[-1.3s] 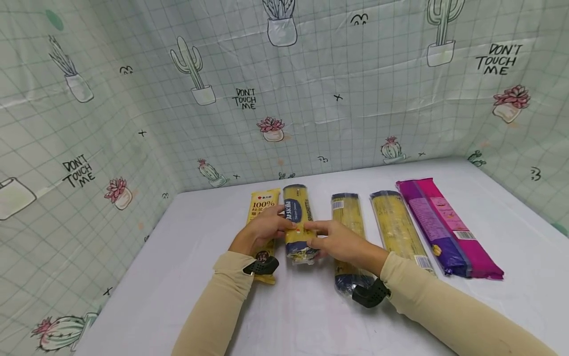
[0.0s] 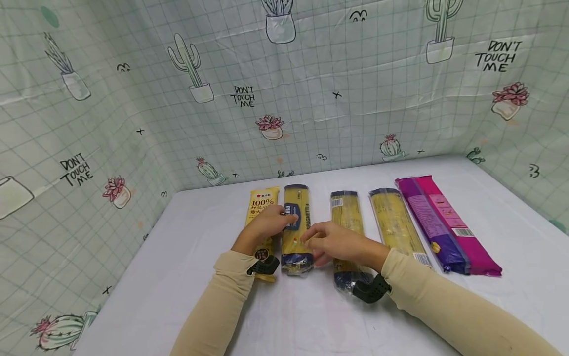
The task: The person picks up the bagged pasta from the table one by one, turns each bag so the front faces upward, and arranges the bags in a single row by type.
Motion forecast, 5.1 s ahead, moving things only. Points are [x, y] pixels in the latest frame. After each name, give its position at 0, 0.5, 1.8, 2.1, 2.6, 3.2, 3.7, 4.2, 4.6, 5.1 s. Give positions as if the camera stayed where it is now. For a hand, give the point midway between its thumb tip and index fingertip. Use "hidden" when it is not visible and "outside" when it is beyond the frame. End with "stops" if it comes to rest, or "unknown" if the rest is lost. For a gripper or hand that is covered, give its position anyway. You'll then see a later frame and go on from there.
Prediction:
left hand: [296, 217] [296, 207] [333, 212] [338, 212] [338, 211] [342, 223] [341, 223] [339, 222] [339, 216] [334, 208]
right hand: [306, 242] [316, 233] [350, 244] [350, 259] [349, 267] [348, 274] [348, 271] [348, 268] stops

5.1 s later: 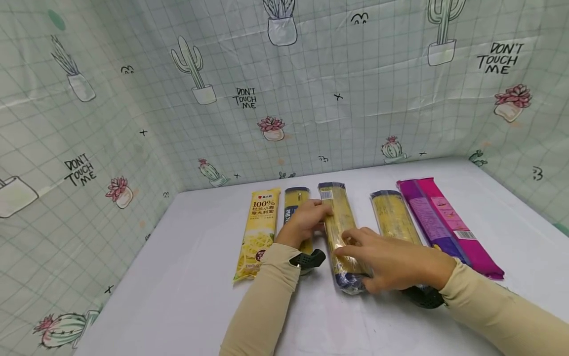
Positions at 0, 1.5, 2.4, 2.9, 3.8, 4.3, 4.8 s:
yellow spaghetti bag with navy label: [341, 235] [337, 221] [335, 208] [334, 207] [334, 205] [331, 204] [328, 205]
left hand: [335, 210] [327, 191] [320, 177] stops
right hand: [349, 266] [338, 256] [338, 243] [338, 244] [339, 241] stops

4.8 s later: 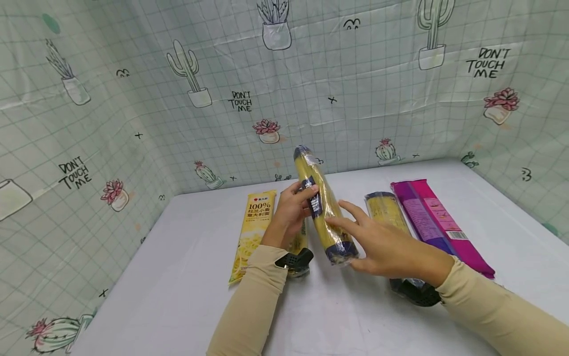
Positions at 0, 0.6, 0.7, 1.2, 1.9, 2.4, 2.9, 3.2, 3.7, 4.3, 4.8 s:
yellow spaghetti bag with navy label: [323, 206] [323, 207] [323, 208] [325, 209] [331, 211] [337, 209] [337, 206] [336, 206] [337, 211] [338, 217] [337, 222]
left hand: [316, 182] [315, 183] [315, 184] [318, 185] [319, 183] [321, 183] [325, 183] [325, 184] [326, 187] [328, 196] [332, 206]
right hand: [336, 240] [335, 240] [333, 238] [334, 221] [341, 220] [346, 215] [346, 214] [347, 210] [349, 212] [349, 218] [347, 225]

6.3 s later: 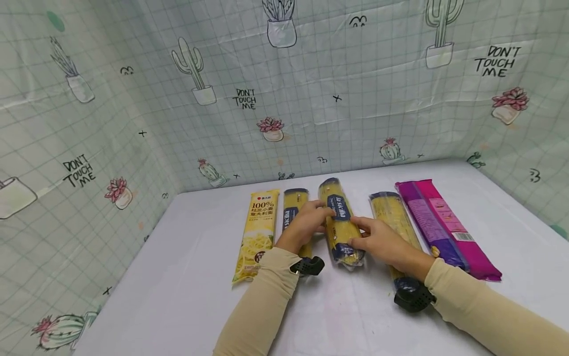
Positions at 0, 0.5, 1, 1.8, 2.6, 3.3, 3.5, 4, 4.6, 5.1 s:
left hand: [332, 205] [332, 200] [333, 199] [352, 205] [383, 215] [383, 207] [382, 207] [378, 211] [384, 211] [376, 198]
right hand: [349, 228] [348, 229] [348, 236] [376, 223] [394, 229] [396, 232] [396, 232] [396, 230] [393, 224] [392, 216]

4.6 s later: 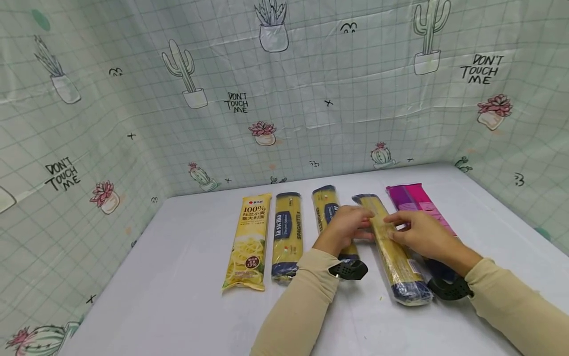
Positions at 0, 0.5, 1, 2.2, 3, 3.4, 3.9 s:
wide yellow pasta bag with navy label: [390, 246] [383, 236] [371, 229] [350, 216] [350, 214] [352, 209] [353, 200]
left hand: [376, 213] [368, 201] [358, 195] [334, 185] [333, 184] [328, 185] [335, 179]
right hand: [385, 226] [384, 219] [375, 220] [365, 242] [362, 238] [365, 231] [371, 220]

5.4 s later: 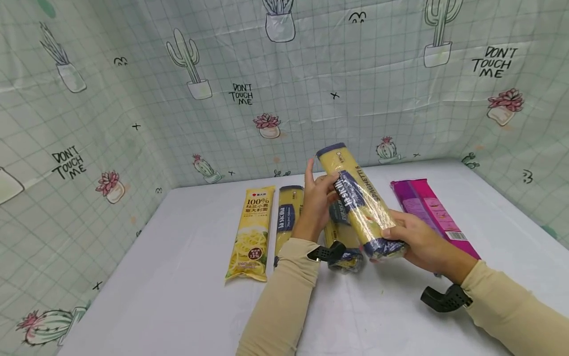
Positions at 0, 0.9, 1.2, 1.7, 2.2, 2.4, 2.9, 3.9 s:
wide yellow pasta bag with navy label: [359, 202] [359, 205] [364, 201] [368, 202] [374, 211] [374, 209] [378, 214] [375, 222]
left hand: [327, 165] [346, 176] [349, 174] [362, 191] [369, 199] [369, 198] [365, 192] [368, 192]
right hand: [372, 223] [371, 229] [375, 224] [377, 223] [382, 225] [382, 227] [381, 229] [383, 233]

